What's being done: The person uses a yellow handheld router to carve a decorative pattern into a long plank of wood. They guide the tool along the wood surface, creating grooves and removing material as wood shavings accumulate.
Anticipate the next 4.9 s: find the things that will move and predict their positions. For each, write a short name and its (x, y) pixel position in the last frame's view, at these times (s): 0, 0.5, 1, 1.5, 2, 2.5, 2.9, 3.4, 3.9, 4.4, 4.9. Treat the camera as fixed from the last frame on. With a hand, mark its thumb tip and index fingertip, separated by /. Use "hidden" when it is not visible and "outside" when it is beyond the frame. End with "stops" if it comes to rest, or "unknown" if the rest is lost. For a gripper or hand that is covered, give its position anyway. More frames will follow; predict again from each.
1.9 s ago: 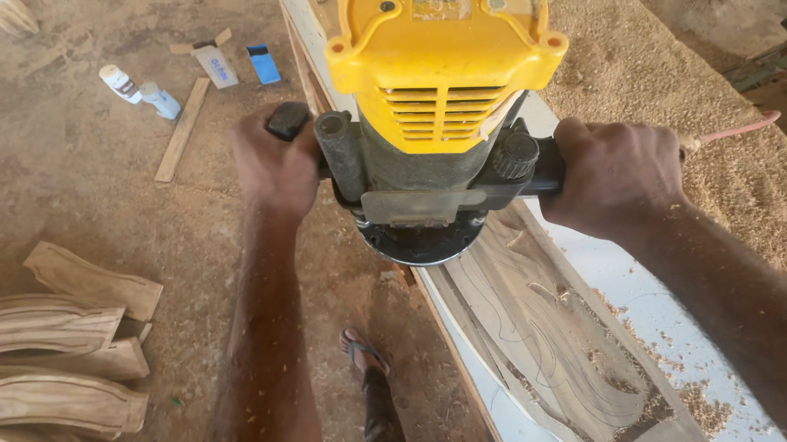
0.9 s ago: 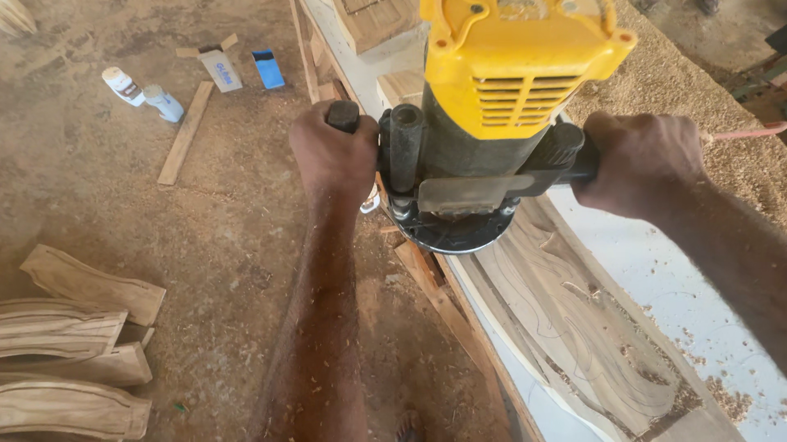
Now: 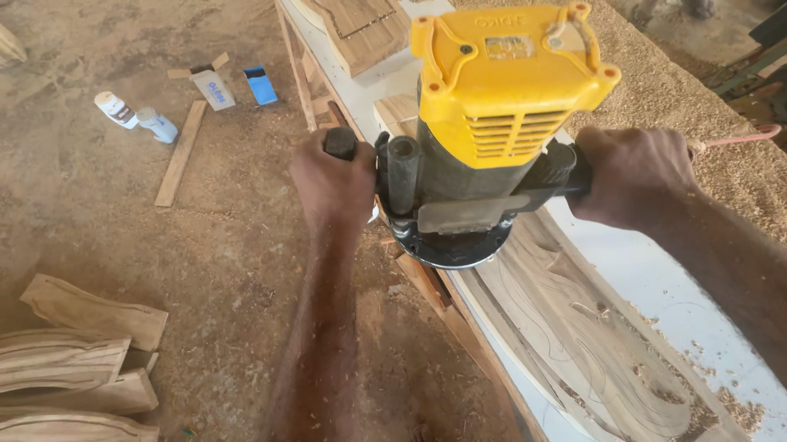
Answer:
yellow handheld router: (489, 141) (499, 149) (500, 138) (509, 140) (514, 143) (514, 150) (516, 151) (511, 162) (510, 179) (524, 202) (469, 187)
left hand: (358, 147)/(353, 155) (372, 160)/(366, 163) (377, 143)/(371, 147) (389, 131)/(378, 142) (392, 133)/(385, 140) (383, 143)/(377, 154) (375, 149)/(368, 160) (370, 163)/(362, 178) (363, 184)/(358, 203) (372, 206)/(369, 224) (365, 193)/(358, 208)
right hand: (574, 177)/(594, 173) (588, 178)/(606, 174) (591, 184)/(607, 177) (598, 192)/(618, 199) (599, 191)/(620, 203) (601, 193)/(624, 197) (592, 185)/(617, 188) (594, 191)/(598, 168) (600, 199)/(614, 196) (598, 216)/(610, 163) (591, 219)/(598, 203)

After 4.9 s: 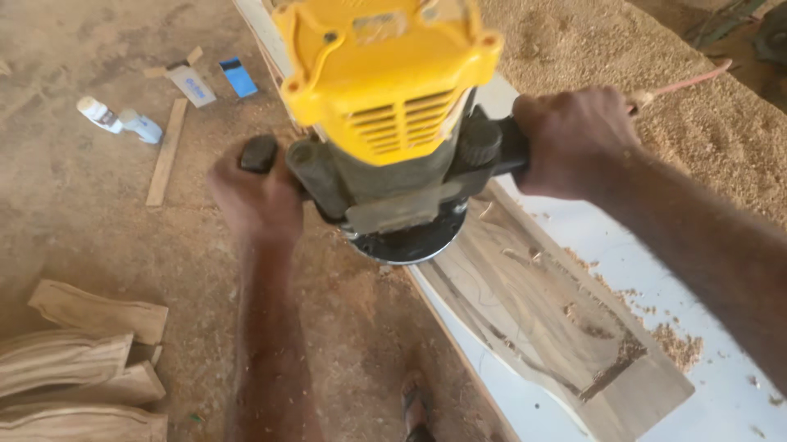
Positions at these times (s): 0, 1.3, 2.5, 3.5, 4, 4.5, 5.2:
yellow handheld router: (393, 138) (354, 146) (364, 132) (370, 119) (371, 113) (375, 111) (351, 116)
left hand: (282, 151)/(278, 168) (279, 132)/(275, 154) (288, 120)/(284, 134) (294, 104)/(292, 115) (294, 100)/(295, 115) (293, 102)/(292, 119) (278, 96)/(278, 115)
right hand: (527, 161)/(534, 145) (500, 148)/(508, 130) (502, 142)/(514, 125) (509, 143)/(521, 127) (509, 140)/(523, 126) (506, 138)/(519, 121) (494, 145)/(509, 129)

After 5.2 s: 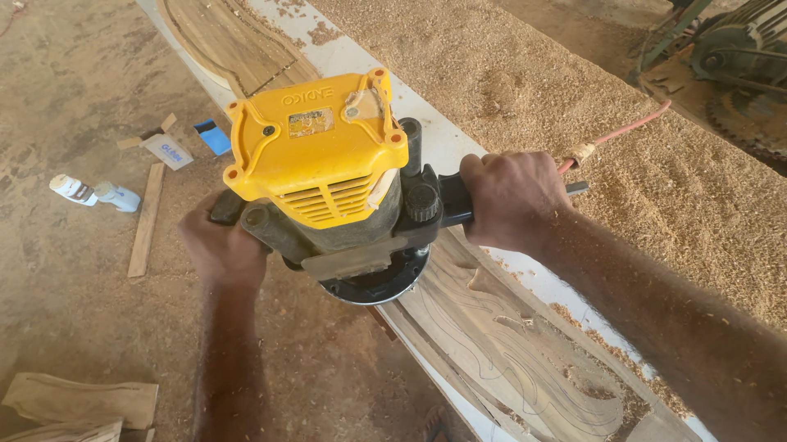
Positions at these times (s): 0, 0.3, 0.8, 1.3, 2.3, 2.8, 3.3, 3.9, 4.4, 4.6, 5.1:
yellow handheld router: (332, 200) (323, 195) (332, 165) (324, 133) (336, 141) (346, 166) (356, 188) (368, 209) (388, 229) (394, 232) (410, 234)
left hand: (258, 194)/(261, 208) (249, 192)/(252, 201) (248, 176)/(242, 179) (240, 153)/(235, 156) (240, 163)/(235, 169) (249, 187)/(245, 193) (251, 208)/(245, 213) (261, 234)/(253, 243) (270, 258)/(268, 275) (271, 260)/(269, 278) (284, 263)/(281, 278)
right hand: (472, 208)/(484, 193) (468, 211)/(473, 187) (458, 183)/(456, 163) (432, 148)/(437, 131) (440, 154)/(446, 140) (456, 177)/(460, 161) (461, 187)/(469, 174) (477, 205)/(481, 188) (495, 222)/(502, 204) (503, 226)/(508, 209) (515, 230)/(521, 214)

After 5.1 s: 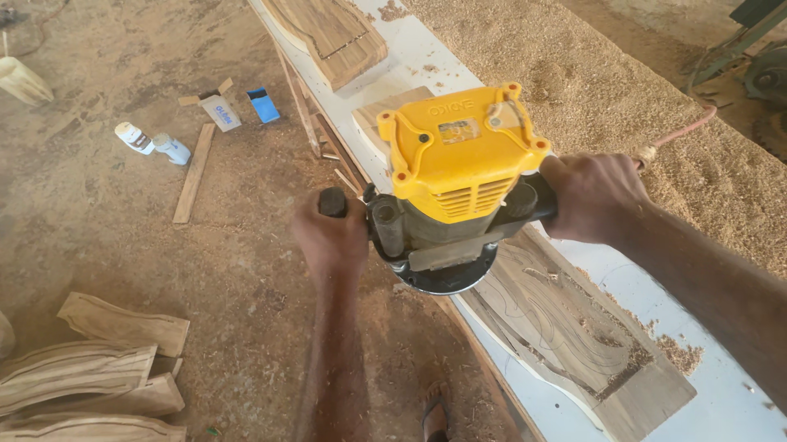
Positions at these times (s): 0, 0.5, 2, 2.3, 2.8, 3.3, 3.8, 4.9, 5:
yellow handheld router: (457, 194) (468, 196) (428, 153) (445, 174) (475, 187) (461, 168) (479, 180) (468, 164) (470, 164)
left hand: (350, 205)/(348, 216) (357, 196)/(354, 204) (337, 160)/(330, 159) (343, 180)/(339, 185) (362, 196)/(359, 199) (358, 181)/(354, 181) (370, 180)/(363, 176) (373, 160)/(371, 166) (375, 162)/(372, 159)
right hand: (548, 203)/(555, 189) (560, 211)/(577, 202) (528, 180)/(539, 169) (542, 196)/(555, 185) (562, 205)/(576, 200) (553, 192)/(568, 185) (573, 215)/(583, 200) stops

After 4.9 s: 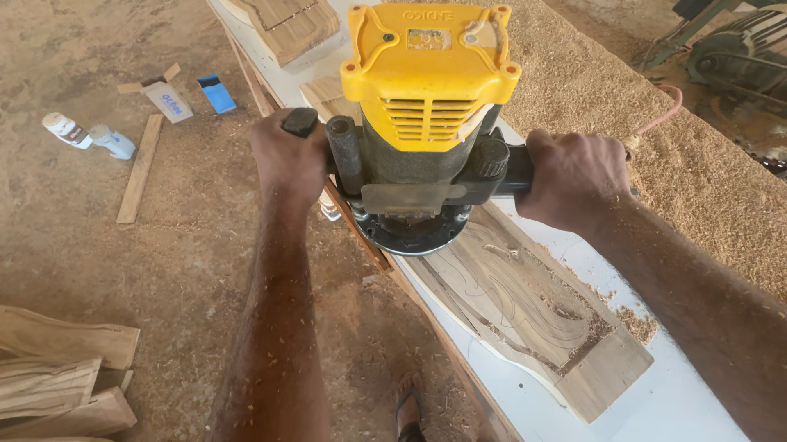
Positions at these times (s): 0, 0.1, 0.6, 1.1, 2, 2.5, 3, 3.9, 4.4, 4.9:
yellow handheld router: (423, 133) (425, 133) (429, 142) (429, 158) (417, 178) (425, 180) (433, 173) (440, 179) (454, 172) (458, 165)
left hand: (320, 130)/(319, 137) (322, 132)/(320, 129) (321, 142)/(318, 153) (314, 162)/(311, 172) (291, 193)/(283, 211) (287, 192)/(282, 219) (293, 194)/(287, 215) (302, 190)/(291, 205) (319, 173)/(310, 183) (336, 154)/(329, 158)
right hand: (527, 181)/(543, 172) (528, 181)/(543, 172) (529, 189)/(547, 177) (533, 189)/(550, 182) (531, 182)/(544, 170) (533, 185)/(539, 159) (535, 182)/(542, 160) (547, 184)/(557, 173) (550, 199)/(561, 189) (554, 207)/(571, 190)

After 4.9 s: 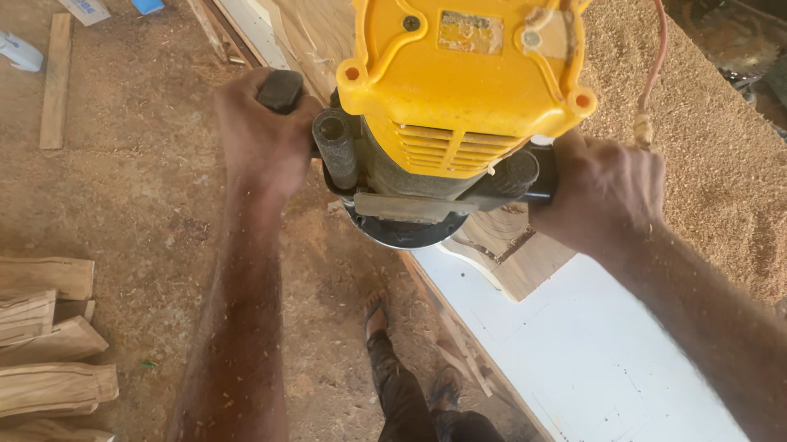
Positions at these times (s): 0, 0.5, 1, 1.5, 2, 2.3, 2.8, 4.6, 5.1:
yellow handheld router: (443, 125) (456, 108) (441, 111) (423, 112) (446, 100) (415, 71) (411, 86) (394, 85) (427, 95)
left hand: (303, 109)/(295, 116) (330, 58)/(322, 66) (400, 21)/(370, 10) (335, 68)/(325, 88) (306, 109)/(304, 116) (292, 77)/(284, 83) (297, 84)/(294, 86) unknown
right hand: (539, 171)/(557, 153) (547, 184)/(578, 183) (549, 220)/(569, 210) (543, 178)/(557, 157) (542, 138)/(547, 123) (514, 111)/(522, 87) (529, 124)/(531, 101) (513, 113)/(505, 89) (522, 107)/(527, 84)

